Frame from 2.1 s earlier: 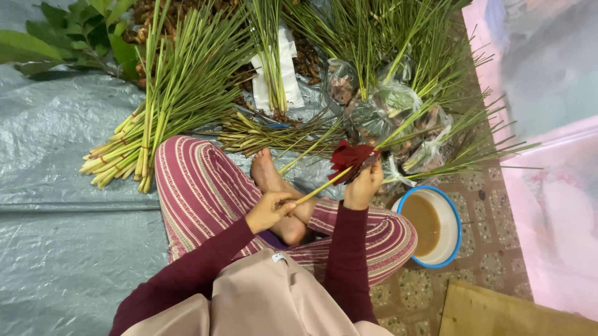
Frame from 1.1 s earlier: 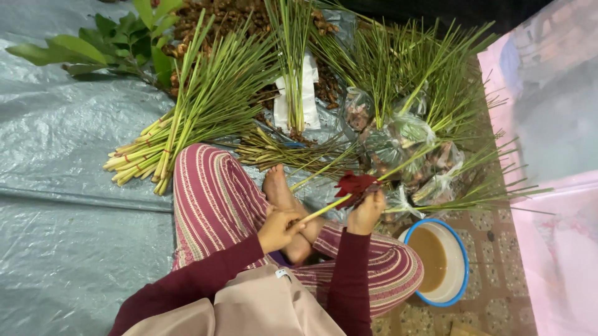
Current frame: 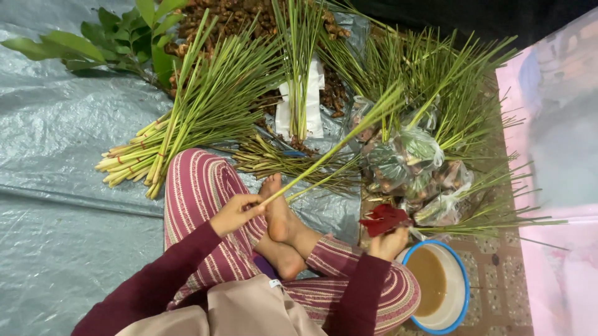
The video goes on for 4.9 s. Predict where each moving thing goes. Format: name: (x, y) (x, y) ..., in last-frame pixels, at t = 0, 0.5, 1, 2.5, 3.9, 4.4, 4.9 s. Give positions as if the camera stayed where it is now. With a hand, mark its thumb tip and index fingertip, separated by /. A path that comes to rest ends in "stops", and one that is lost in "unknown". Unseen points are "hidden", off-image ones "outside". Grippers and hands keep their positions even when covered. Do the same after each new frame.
dark red cloth: (385, 219) (329, 217) (327, 215) (330, 214) stops
lemongrass stalk: (342, 143) (306, 119) (307, 63) hidden hidden hidden hidden
lemongrass stalk: (336, 172) (336, 172) (336, 172) (336, 172) (336, 172) (336, 172) (346, 160)
left hand: (265, 209)/(269, 208) (295, 188)/(300, 190) (299, 105)/(299, 112) (294, 187)/(294, 187) (308, 144)/(312, 143) (299, 185)/(297, 185) (293, 188)/(293, 193)
right hand: (402, 215)/(400, 213) (339, 213)/(338, 211) (337, 213)/(336, 211) (327, 212)/(332, 211) (340, 210)/(340, 208) stops

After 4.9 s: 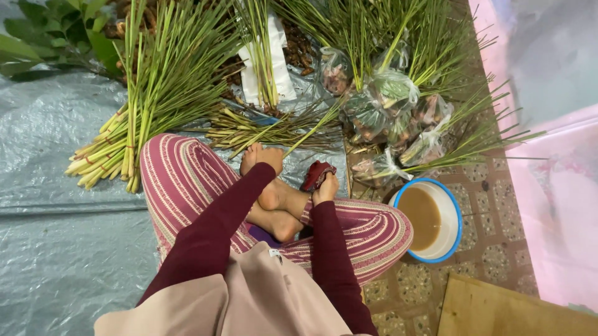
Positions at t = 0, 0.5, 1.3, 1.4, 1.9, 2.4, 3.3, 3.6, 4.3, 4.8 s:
dark red cloth: (317, 175) (319, 175) (304, 177) (311, 174) (335, 169) (341, 171) (353, 174) (326, 178) (356, 175) (323, 180)
lemongrass stalk: (323, 120) (332, 108) (350, 137) (356, 140) (364, 153) (365, 162) (372, 172) (365, 163) (375, 171) (366, 159)
left hand: (276, 160)/(277, 165) (301, 149)/(304, 148) (301, 190)/(302, 186) (302, 194)/(301, 188) (301, 205)/(303, 202) (300, 196)/(298, 205) (294, 208)/(293, 222) (301, 197)/(296, 204) (306, 220)/(301, 224) (302, 201)/(306, 213)
right hand: (327, 171)/(324, 169) (321, 174)/(321, 172) (316, 175)/(309, 167) (324, 171)/(322, 165) (349, 165)/(342, 163) (353, 163)/(347, 160) (371, 169)/(361, 170) (341, 174)/(336, 173) (372, 166)/(352, 172) (341, 174)/(324, 173)

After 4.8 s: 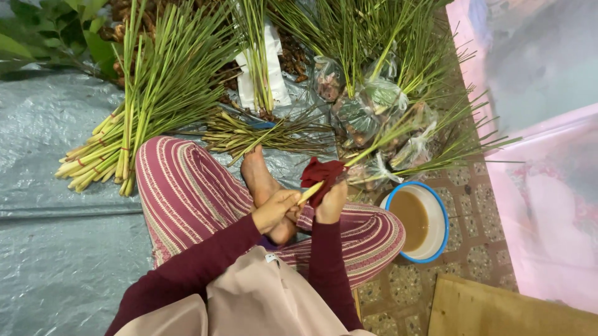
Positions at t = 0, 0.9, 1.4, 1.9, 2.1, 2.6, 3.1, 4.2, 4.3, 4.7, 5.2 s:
dark red cloth: (321, 175) (359, 172) (317, 184) (297, 196) (290, 198) (295, 200) (295, 193) (297, 194) (296, 197) (295, 202) (319, 177)
lemongrass stalk: (364, 152) (374, 170) (361, 145) (330, 118) (316, 99) (316, 102) (307, 94) (316, 96) (320, 99) (321, 96) (332, 98)
left hand: (300, 197)/(304, 209) (299, 211)/(299, 222) (301, 193)/(297, 200) (321, 157)/(324, 167) (315, 137)/(317, 146) (314, 137)/(318, 144) (309, 129)/(313, 135) (311, 130)/(316, 136) (314, 134)/(320, 139) (316, 129)/(321, 135) (327, 128)/(332, 133)
right hand: (339, 170)/(322, 169) (377, 165)/(366, 167) (329, 185)/(325, 174) (315, 186)/(305, 192) (303, 198)/(294, 196) (309, 193)/(298, 193) (308, 186)/(297, 186) (310, 186)/(298, 186) (309, 190)/(298, 186) (308, 197)/(296, 191) (329, 171)/(316, 165)

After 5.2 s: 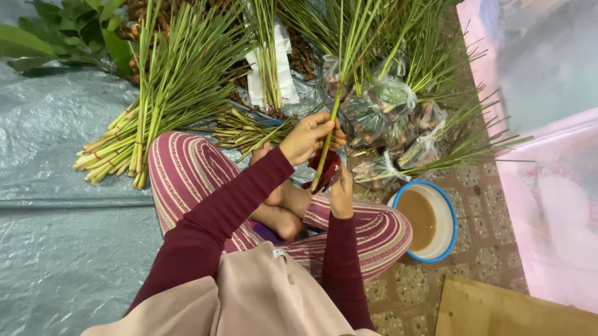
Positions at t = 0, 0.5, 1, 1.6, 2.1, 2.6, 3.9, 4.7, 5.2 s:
dark red cloth: (325, 169) (287, 196) (316, 166) (304, 190) (293, 204) (318, 166) (316, 162) (299, 193) (321, 177)
lemongrass stalk: (339, 91) (312, 73) (335, 82) (339, 94) (318, 68) (345, 89) (334, 83) (324, 87) (325, 76)
left hand: (334, 121)/(338, 125) (309, 98)/(315, 102) (332, 106)/(337, 110) (334, 124)/(339, 128) (318, 91)/(324, 95) (340, 121)/(343, 122) (331, 127)/(327, 126) (323, 125)/(321, 127) (321, 111)/(318, 113)
right hand: (335, 163)/(323, 157) (295, 192)/(288, 188) (330, 160)/(324, 144) (321, 185)/(309, 181) (305, 198)/(295, 200) (325, 157)/(308, 165) (324, 153)/(315, 161) (312, 185)/(305, 196) (334, 180)/(324, 175)

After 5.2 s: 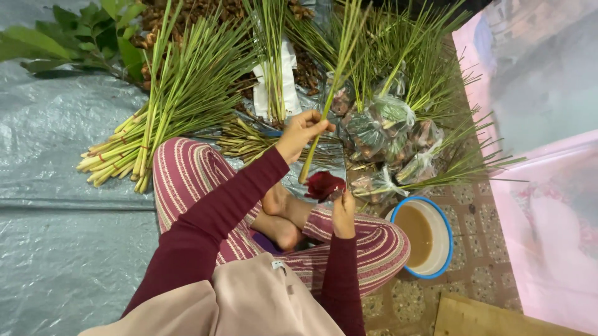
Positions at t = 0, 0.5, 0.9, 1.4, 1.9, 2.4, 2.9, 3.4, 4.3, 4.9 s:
dark red cloth: (324, 186) (316, 170) (303, 169) (327, 150) (338, 151) (355, 142) (386, 137) (360, 158) (344, 158) (380, 147)
lemongrass stalk: (334, 89) (363, 117) (353, 117) (353, 123) (361, 134) (360, 137) (355, 159) (333, 134) (353, 149) (355, 167)
left hand: (328, 122)/(325, 123) (314, 151)/(307, 138) (299, 175)/(300, 182) (298, 189)/(303, 191) (300, 187)/(305, 191) (293, 197)/(298, 204) (289, 204)/(293, 210) (285, 189)/(291, 197) (291, 199)/(297, 207) (288, 208)/(292, 213)
right hand: (337, 189)/(327, 184) (322, 163)/(317, 158) (313, 168)/(308, 161) (341, 144)/(335, 144) (353, 140)/(346, 142) (375, 130)/(367, 134) (399, 125)/(393, 125) (378, 152)/(367, 153) (361, 150)/(358, 155) (392, 131)/(387, 135)

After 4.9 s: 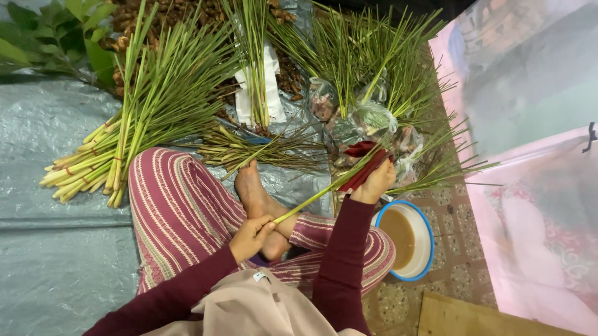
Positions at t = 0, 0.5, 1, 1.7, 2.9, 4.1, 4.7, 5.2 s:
dark red cloth: (365, 161) (397, 165) (319, 176) (326, 180) (388, 165) (370, 185) (382, 189) (317, 195)
lemongrass stalk: (340, 181) (314, 171) (332, 157) (332, 171) (328, 187) (330, 204) (284, 158) (252, 78)
left hand: (273, 223)/(277, 228) (259, 225)/(261, 235) (276, 215)/(282, 224) (276, 221)/(285, 237) (250, 233)/(254, 252) (273, 234)/(276, 252) (243, 202)/(251, 209) (255, 135)/(254, 125)
right hand: (377, 146)/(372, 150) (416, 159)/(412, 158) (336, 166)/(313, 159) (329, 163)/(333, 168) (400, 159)/(399, 158) (385, 177)/(382, 179) (392, 182)/(395, 179) (320, 189)/(323, 190)

